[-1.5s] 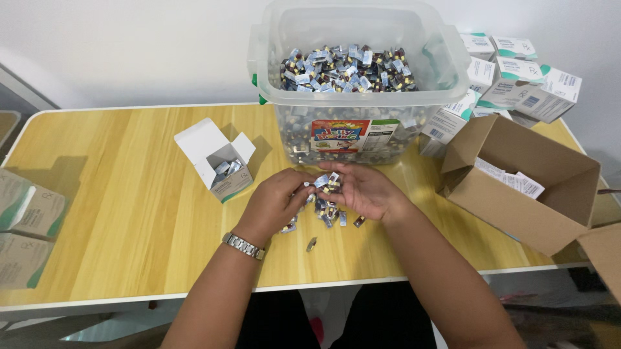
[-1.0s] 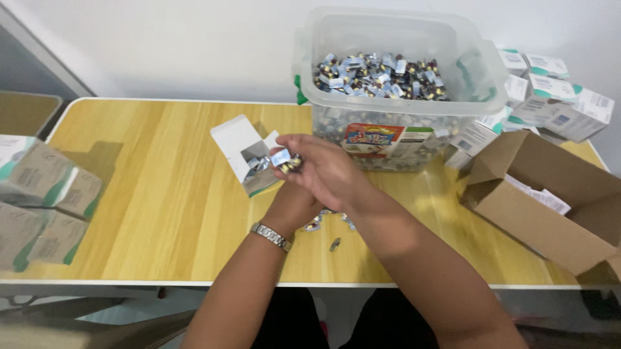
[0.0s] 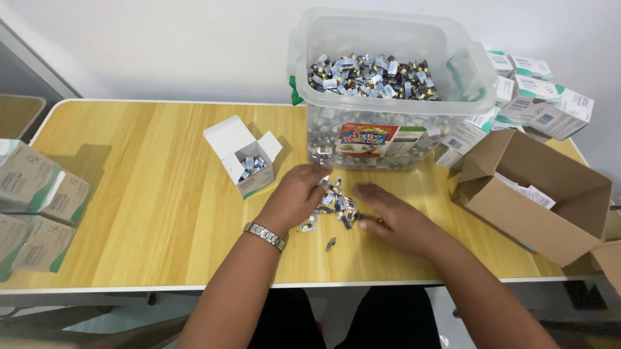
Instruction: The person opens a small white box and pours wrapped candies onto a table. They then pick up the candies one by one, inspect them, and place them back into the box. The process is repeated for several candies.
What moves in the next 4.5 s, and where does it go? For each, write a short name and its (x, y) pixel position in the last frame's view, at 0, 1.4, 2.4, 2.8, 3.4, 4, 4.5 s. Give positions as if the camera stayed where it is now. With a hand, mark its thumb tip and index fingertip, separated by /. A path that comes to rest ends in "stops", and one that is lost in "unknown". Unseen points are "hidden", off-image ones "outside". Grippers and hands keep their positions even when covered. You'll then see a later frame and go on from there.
handful of wrapped capsule candies: (340, 202) (353, 189) (353, 189) (350, 191) (353, 193) (348, 202) (347, 205)
left hand: (325, 185)/(329, 170) (325, 178)/(329, 175) (326, 180)/(332, 181) (326, 180)/(331, 181) (328, 181)/(333, 175) (339, 197)/(347, 180) (339, 195)/(341, 187)
right hand: (363, 225)/(358, 190) (361, 173)/(347, 178) (357, 190)/(340, 172) (362, 193)/(340, 172) (358, 181)/(341, 173) (349, 190)/(336, 188) (346, 195)/(330, 191)

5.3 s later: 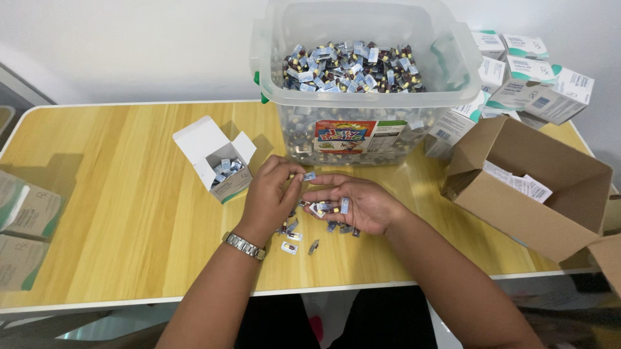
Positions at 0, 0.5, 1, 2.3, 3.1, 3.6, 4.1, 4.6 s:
handful of wrapped capsule candies: hidden hidden hidden (342, 218) (327, 194) (338, 183) (347, 182) (337, 190)
left hand: (301, 177)/(301, 172) (300, 177)/(300, 172) (297, 175)/(295, 170) (310, 190)/(308, 185) (303, 181)/(303, 176) (304, 182)/(304, 176) (304, 180)/(305, 171) (306, 183)/(304, 169)
right hand: (334, 191)/(313, 182) (336, 192)/(313, 178) (325, 179)/(311, 172) (361, 224)/(351, 198) (328, 199)/(325, 192) (352, 172)/(335, 174) (355, 160)/(344, 172) (323, 196)/(324, 191)

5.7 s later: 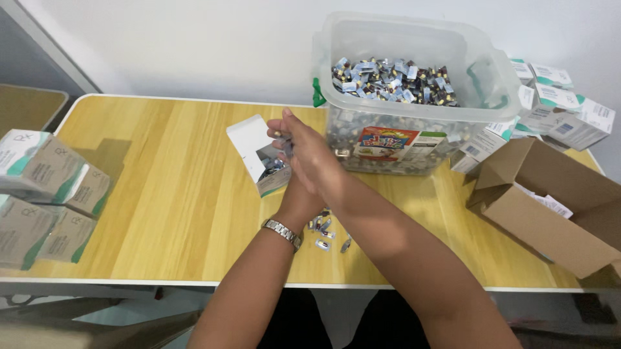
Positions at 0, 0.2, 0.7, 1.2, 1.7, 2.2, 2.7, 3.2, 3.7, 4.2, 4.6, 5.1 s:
handful of wrapped capsule candies: hidden hidden (361, 212) (361, 212) (361, 212) (372, 213) (372, 214) (388, 226) (403, 228) (418, 229) (431, 231) (295, 152)
left hand: (338, 178)/(327, 150) (336, 177)/(327, 149) (334, 179)/(338, 172) (331, 180)/(335, 174) (334, 182)/(336, 176) (342, 209)/(341, 202) (342, 205)/(339, 199) (341, 202)/(340, 194) (342, 198)/(341, 193) (340, 195)/(341, 191) (341, 194)/(342, 190) (341, 195)/(338, 165)
right hand: (289, 111)/(268, 124) (296, 102)/(265, 117) (389, 228)/(382, 203) (359, 229)/(352, 200) (383, 232)/(372, 204) (392, 237)/(386, 205) (370, 227)/(361, 211) (388, 260)/(380, 233) (394, 290)/(407, 274) (399, 279)/(415, 280) (427, 201)/(424, 217) (313, 113)/(290, 130)

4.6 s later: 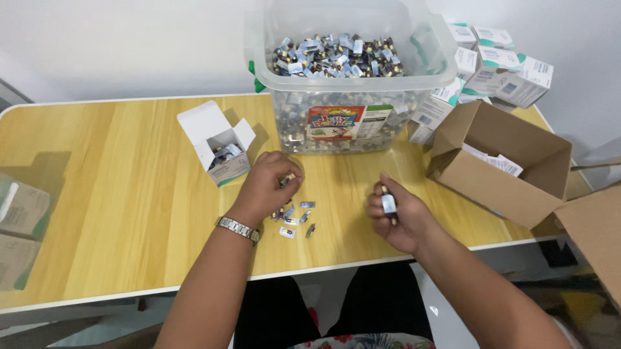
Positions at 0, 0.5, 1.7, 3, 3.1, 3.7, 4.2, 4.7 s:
handful of wrapped capsule candies: (388, 205) (242, 144) hidden hidden hidden hidden hidden hidden
handful of wrapped capsule candies: hidden hidden (282, 195) (326, 171) (328, 170) (329, 167) (321, 168) (319, 184)
left hand: (298, 181)/(299, 176) (301, 182)/(294, 152) (277, 159)/(284, 152) (309, 204)/(305, 196) (308, 200)/(304, 193) (306, 196)/(302, 188) (304, 194)/(301, 186) (302, 192)/(299, 184)
right hand: (384, 176)/(382, 192) (256, 101)/(235, 122) (295, 199)/(280, 191) (324, 159)/(321, 170) (325, 155)/(322, 164) (327, 145)/(327, 154) (333, 141)/(313, 150) (322, 193)/(325, 184)

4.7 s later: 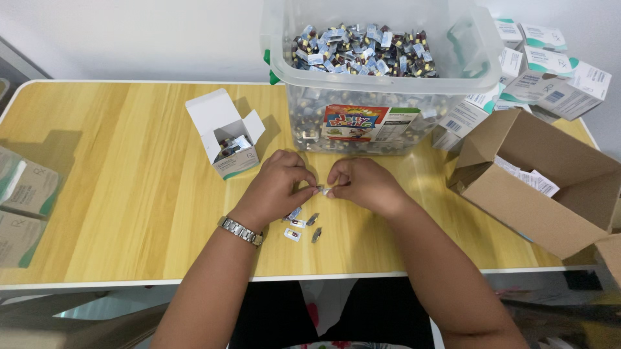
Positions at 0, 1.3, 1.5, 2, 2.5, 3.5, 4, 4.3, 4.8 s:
handful of wrapped capsule candies: (332, 186) (326, 180) (327, 180) (328, 177) (327, 177) (326, 177) (320, 182) (321, 177) hidden
left hand: (313, 195)/(311, 186) (289, 198)/(291, 184) (290, 207)/(292, 192) (294, 213)/(295, 197) (307, 207)/(308, 199) (314, 192)/(313, 186) (305, 166)/(306, 163) (293, 164)/(300, 154) (299, 171)/(302, 155)
right hand: (335, 196)/(338, 187) (336, 153)/(312, 168) (339, 150)/(313, 165) (339, 147)/(316, 164) (338, 147)/(314, 164) (337, 142)/(311, 160) (334, 150)/(307, 169) (332, 146)/(313, 163) (252, 86)/(232, 107)

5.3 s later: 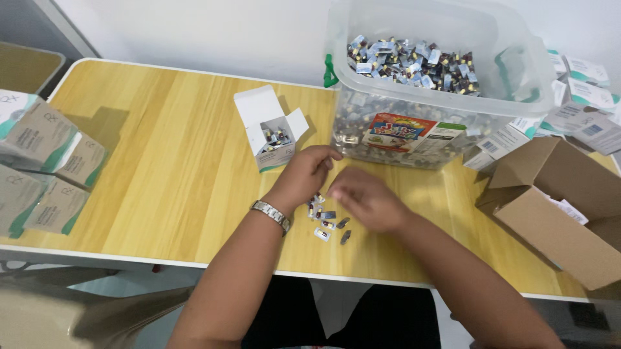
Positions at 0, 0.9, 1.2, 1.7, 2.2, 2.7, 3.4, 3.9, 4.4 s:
handful of wrapped capsule candies: (336, 224) (336, 224) (340, 221) (340, 221) (338, 219) (352, 204) (380, 184) (376, 189) (355, 181)
left hand: (326, 164)/(337, 158) (332, 164)/(337, 158) (333, 166)/(338, 160) (334, 169)/(338, 160) (335, 168)/(338, 159) (333, 167)/(336, 159) (353, 221)/(352, 208) (362, 196)/(362, 186) (345, 171)/(348, 160)
right hand: (332, 196)/(330, 192) (346, 252)/(331, 211) (355, 246)/(338, 204) (352, 243)/(337, 215) (342, 226)/(337, 220) (350, 205)/(349, 201) (370, 190)/(369, 190) (365, 204)/(365, 201) (362, 155)/(349, 159)

